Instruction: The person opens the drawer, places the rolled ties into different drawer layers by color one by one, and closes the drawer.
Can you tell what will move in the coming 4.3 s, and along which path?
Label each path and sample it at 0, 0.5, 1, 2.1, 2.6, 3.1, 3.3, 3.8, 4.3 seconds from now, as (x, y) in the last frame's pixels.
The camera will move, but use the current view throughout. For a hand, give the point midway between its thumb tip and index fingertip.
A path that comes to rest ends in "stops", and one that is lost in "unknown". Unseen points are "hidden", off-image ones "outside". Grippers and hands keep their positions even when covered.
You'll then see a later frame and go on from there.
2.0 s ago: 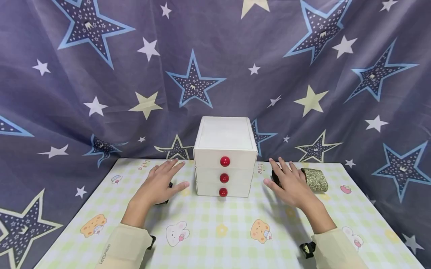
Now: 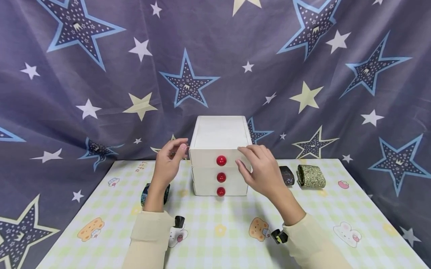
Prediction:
right hand: (232, 155) (221, 161) (213, 163) (212, 162) (211, 161) (212, 161) (212, 161) (212, 162) (212, 165)

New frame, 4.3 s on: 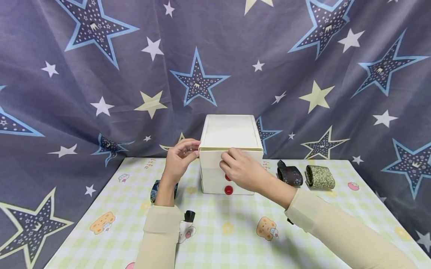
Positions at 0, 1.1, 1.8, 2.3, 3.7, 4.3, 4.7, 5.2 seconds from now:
white drawer with red knob: (230, 158) (231, 160) (231, 162) (231, 163) (231, 166) (231, 167) stops
right hand: (221, 163) (221, 169) (223, 170) (223, 173) (222, 180) (222, 182) stops

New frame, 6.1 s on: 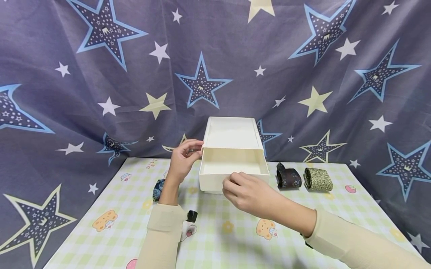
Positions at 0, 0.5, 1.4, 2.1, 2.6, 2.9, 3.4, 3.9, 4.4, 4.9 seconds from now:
right hand: (224, 186) (223, 190) (222, 194) (222, 197) (222, 200) (222, 202) (221, 205) (223, 206) (233, 195) (258, 170)

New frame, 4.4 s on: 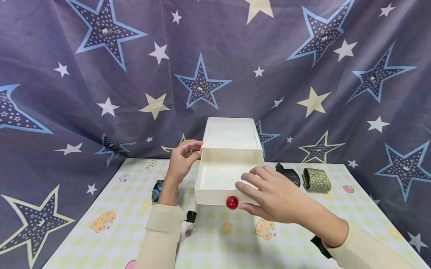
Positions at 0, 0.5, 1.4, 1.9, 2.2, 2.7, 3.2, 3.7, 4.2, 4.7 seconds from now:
right hand: (232, 194) (257, 170) (291, 154) (300, 162) (303, 168) (304, 177) stops

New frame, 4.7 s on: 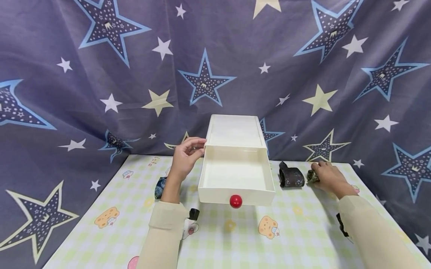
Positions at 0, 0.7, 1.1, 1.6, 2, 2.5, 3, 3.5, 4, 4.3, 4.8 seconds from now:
rolled green patterned tie: (317, 176) (322, 167) (324, 156) (322, 145) (318, 140) (305, 138) (293, 138) (285, 138) (276, 141) (269, 145) (258, 151)
right hand: (306, 176) (312, 169) (315, 160) (313, 147) (308, 143) (296, 139) (284, 137) (278, 137) (268, 139) (262, 143) (252, 149)

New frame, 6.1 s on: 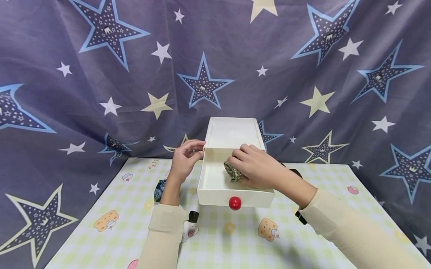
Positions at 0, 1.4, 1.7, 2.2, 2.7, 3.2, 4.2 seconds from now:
right hand: (230, 169) (225, 174) (225, 174) (225, 172) (224, 177) (222, 184) (221, 203)

